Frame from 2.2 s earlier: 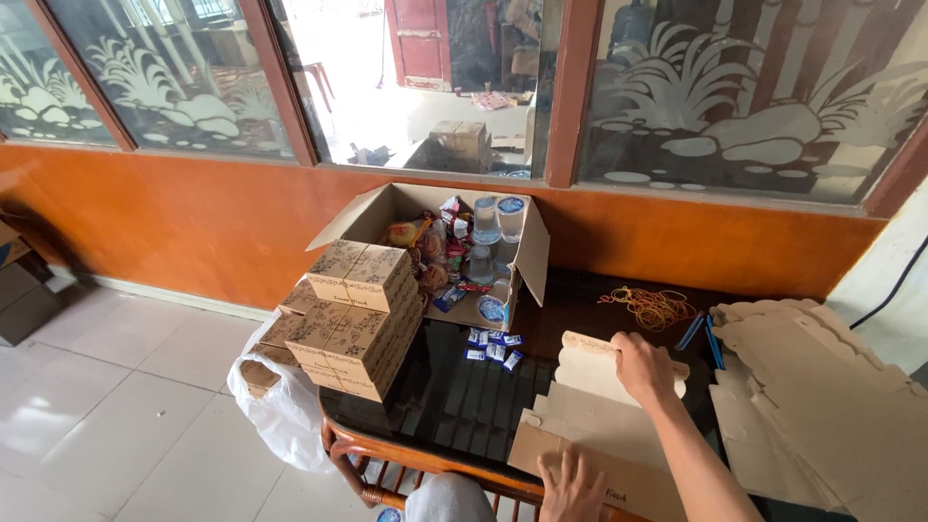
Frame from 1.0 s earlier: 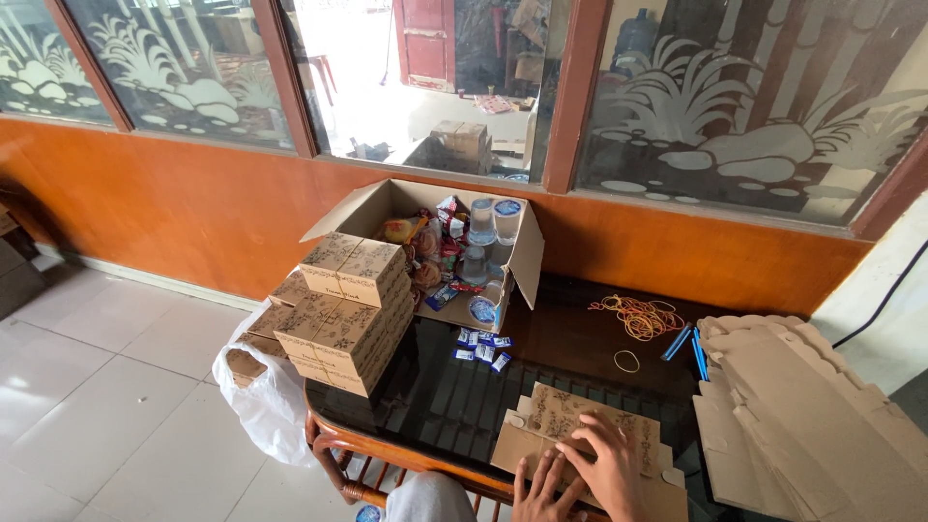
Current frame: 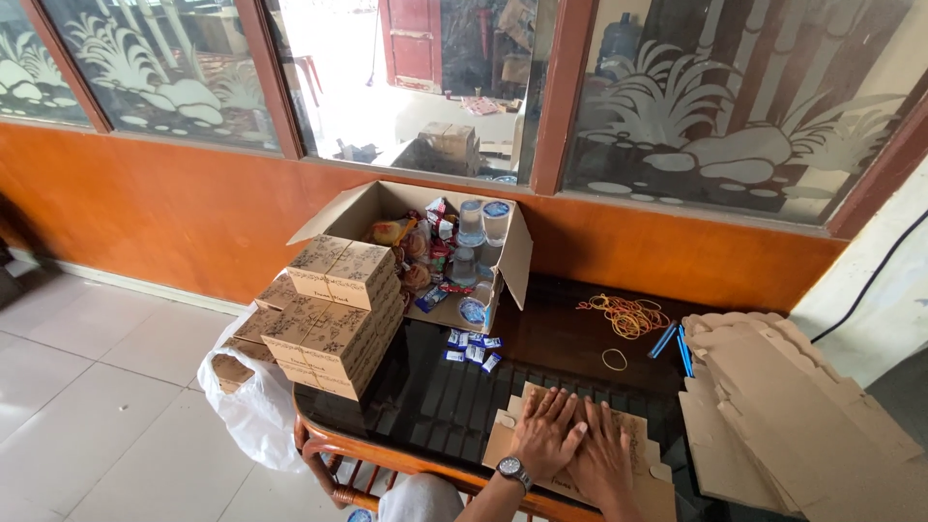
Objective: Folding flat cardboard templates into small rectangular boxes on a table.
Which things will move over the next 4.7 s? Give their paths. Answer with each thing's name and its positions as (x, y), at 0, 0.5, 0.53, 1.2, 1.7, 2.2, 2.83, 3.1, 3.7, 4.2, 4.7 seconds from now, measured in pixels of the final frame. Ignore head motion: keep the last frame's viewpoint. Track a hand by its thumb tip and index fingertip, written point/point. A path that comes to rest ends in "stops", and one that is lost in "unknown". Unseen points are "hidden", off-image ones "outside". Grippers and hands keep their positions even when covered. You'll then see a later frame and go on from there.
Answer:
left hand: (584, 428)/(575, 396) (578, 421)/(573, 401) (578, 420)/(573, 400) (585, 420)/(571, 395) (626, 435)/(618, 413) (564, 421)/(564, 398) (542, 418)/(532, 384) (543, 419)/(533, 385) (565, 470)/(553, 454) (586, 491)/(570, 437) (559, 482)/(557, 489)
right hand: (557, 440)/(577, 398) (564, 439)/(582, 402) (565, 440)/(585, 403) (593, 444)/(623, 414) (590, 453)/(618, 413) (590, 445)/(621, 416) (586, 443)/(624, 416) (572, 461)/(593, 412) (585, 449)/(580, 418) (593, 423)/(583, 399) (603, 388)/(587, 370)

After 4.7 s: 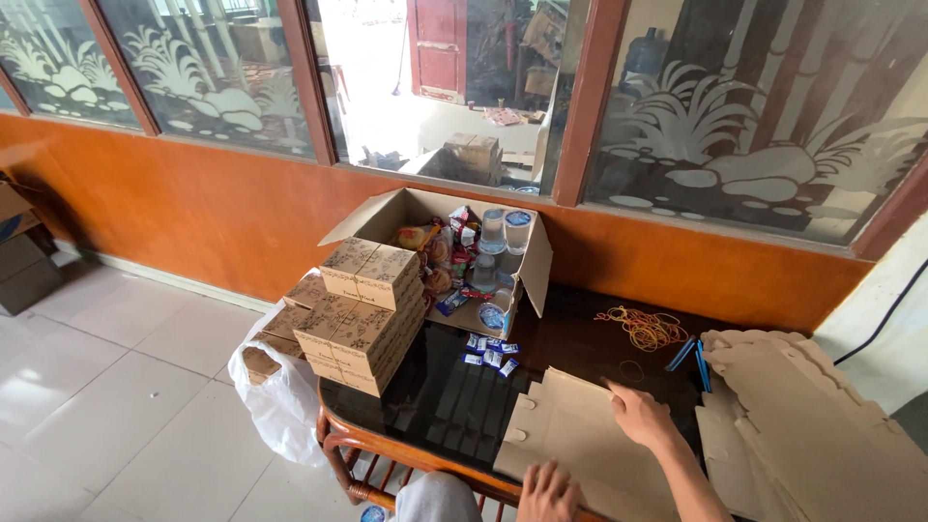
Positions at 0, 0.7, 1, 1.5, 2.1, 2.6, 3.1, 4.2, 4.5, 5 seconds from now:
left hand: (572, 485)/(570, 492) (602, 505)/(590, 462) (598, 510)/(581, 473) (576, 500)/(564, 506) (593, 431)/(578, 397) (590, 439)/(581, 397) stops
right hand: (618, 396)/(603, 377) (611, 459)/(604, 427) (598, 489)/(592, 455) (577, 500)/(590, 462) (579, 486)/(592, 460) (565, 426)/(583, 400) (558, 424)/(561, 395) (603, 434)/(626, 404) (620, 439)/(645, 412) (625, 440)/(662, 419)

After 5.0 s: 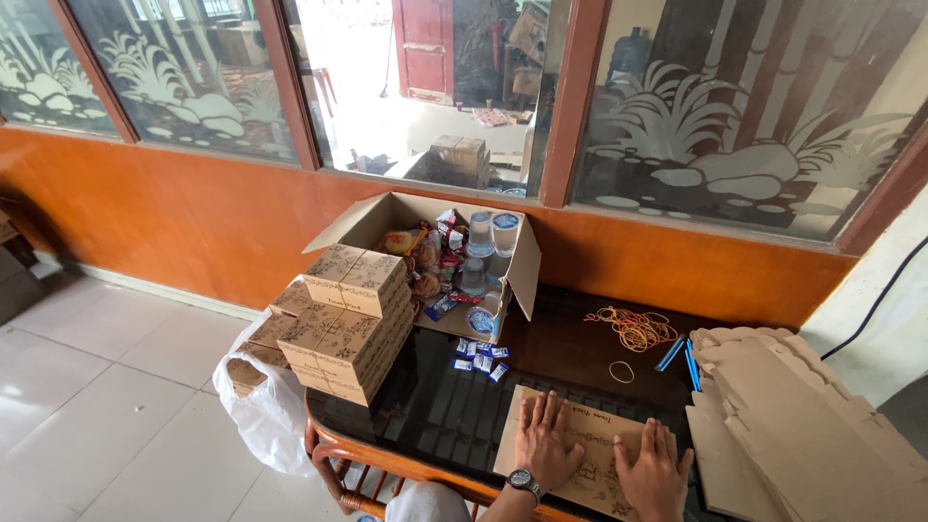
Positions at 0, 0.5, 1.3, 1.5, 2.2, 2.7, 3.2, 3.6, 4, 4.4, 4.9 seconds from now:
flat brown cardboard box template: (589, 451) (587, 451) (584, 451) (585, 451) (584, 452) (585, 454) (583, 450) (585, 449) (588, 451) (591, 447) (589, 424)
left hand: (585, 444)/(568, 400) (585, 459)/(576, 437) (613, 441)/(609, 411) (586, 435)/(579, 400) (539, 422)/(524, 384) (540, 443)/(527, 411) (555, 470)/(531, 424) (556, 469)/(533, 419) (538, 454)/(518, 412) (542, 463)/(534, 444) (554, 478)/(533, 447)
right hand: (616, 443)/(652, 421) (618, 444)/(649, 422) (615, 445)/(651, 423) (617, 443)/(650, 423) (616, 443)/(653, 424) (619, 440)/(652, 424) (585, 467)/(605, 443) (575, 504)/(580, 431) (581, 482)/(587, 438) (618, 401)/(612, 395) (629, 349)/(636, 343)

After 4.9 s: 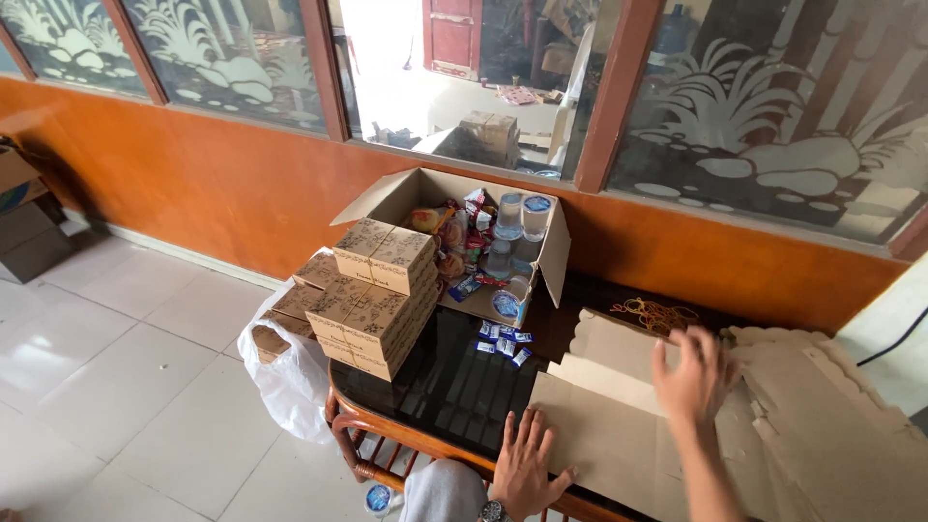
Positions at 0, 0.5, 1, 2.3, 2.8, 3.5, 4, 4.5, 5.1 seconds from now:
left hand: (578, 467)/(556, 434) (578, 471)/(558, 431) (584, 475)/(572, 428) (661, 518)/(620, 469) (663, 511)/(625, 469) (649, 502)/(624, 464) (628, 467)/(619, 450) (648, 492)/(636, 460) (647, 489)/(633, 462)
right hand: (663, 344)/(670, 339) (654, 498)/(671, 505) (651, 506)/outside (672, 491)/(704, 507) (703, 497)/(696, 505) (654, 497)/(656, 491) (649, 499)/(651, 493) (646, 502)/(651, 483) (643, 483)/(652, 472)

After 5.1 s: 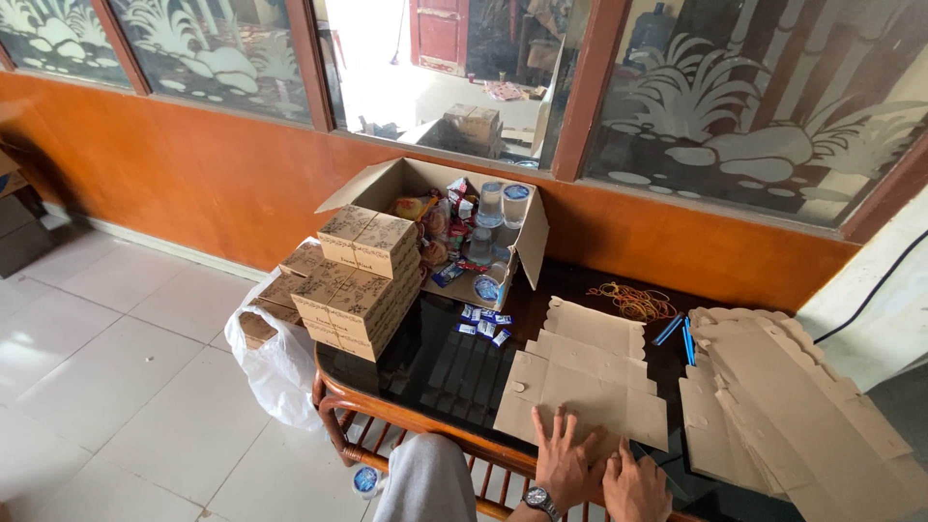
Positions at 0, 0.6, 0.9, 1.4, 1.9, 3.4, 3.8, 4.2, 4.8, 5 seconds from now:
left hand: (613, 455)/(602, 432) (611, 458)/(604, 433) (611, 460)/(604, 433) (607, 459)/(604, 432) (603, 448)/(602, 433) (539, 447)/(506, 414) (545, 459)/(524, 420) (550, 471)/(549, 429) (562, 476)/(557, 440) (561, 474)/(552, 433)
right hand: (612, 453)/(622, 443) (616, 487)/(619, 475) (613, 489)/(617, 478) (611, 481)/(620, 473) (605, 447)/(614, 437) (540, 433)/(581, 411) (542, 437)/(581, 409) (559, 437)/(580, 410) (555, 435)/(577, 400) (556, 436)/(564, 409)

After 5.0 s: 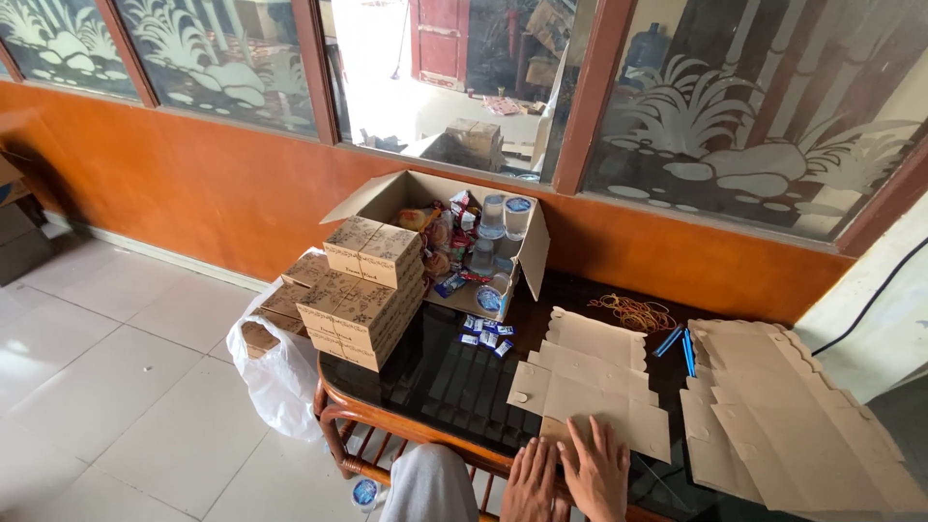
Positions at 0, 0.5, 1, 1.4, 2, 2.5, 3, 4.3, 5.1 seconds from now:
left hand: (564, 483)/(555, 442) (572, 459)/(559, 423) (568, 456)/(556, 422) (564, 478)/(552, 439) (561, 497)/(545, 454) (557, 446)/(553, 440) (555, 436)/(540, 416) (555, 438)/(538, 393) (549, 444)/(549, 399)
right hand: (558, 445)/(566, 418) (561, 451)/(569, 418) (563, 451)/(569, 419) (558, 447)/(568, 416) (556, 445)/(566, 418) (560, 446)/(567, 421) (564, 431)/(568, 409) (560, 429)/(564, 396) (561, 428)/(582, 386)

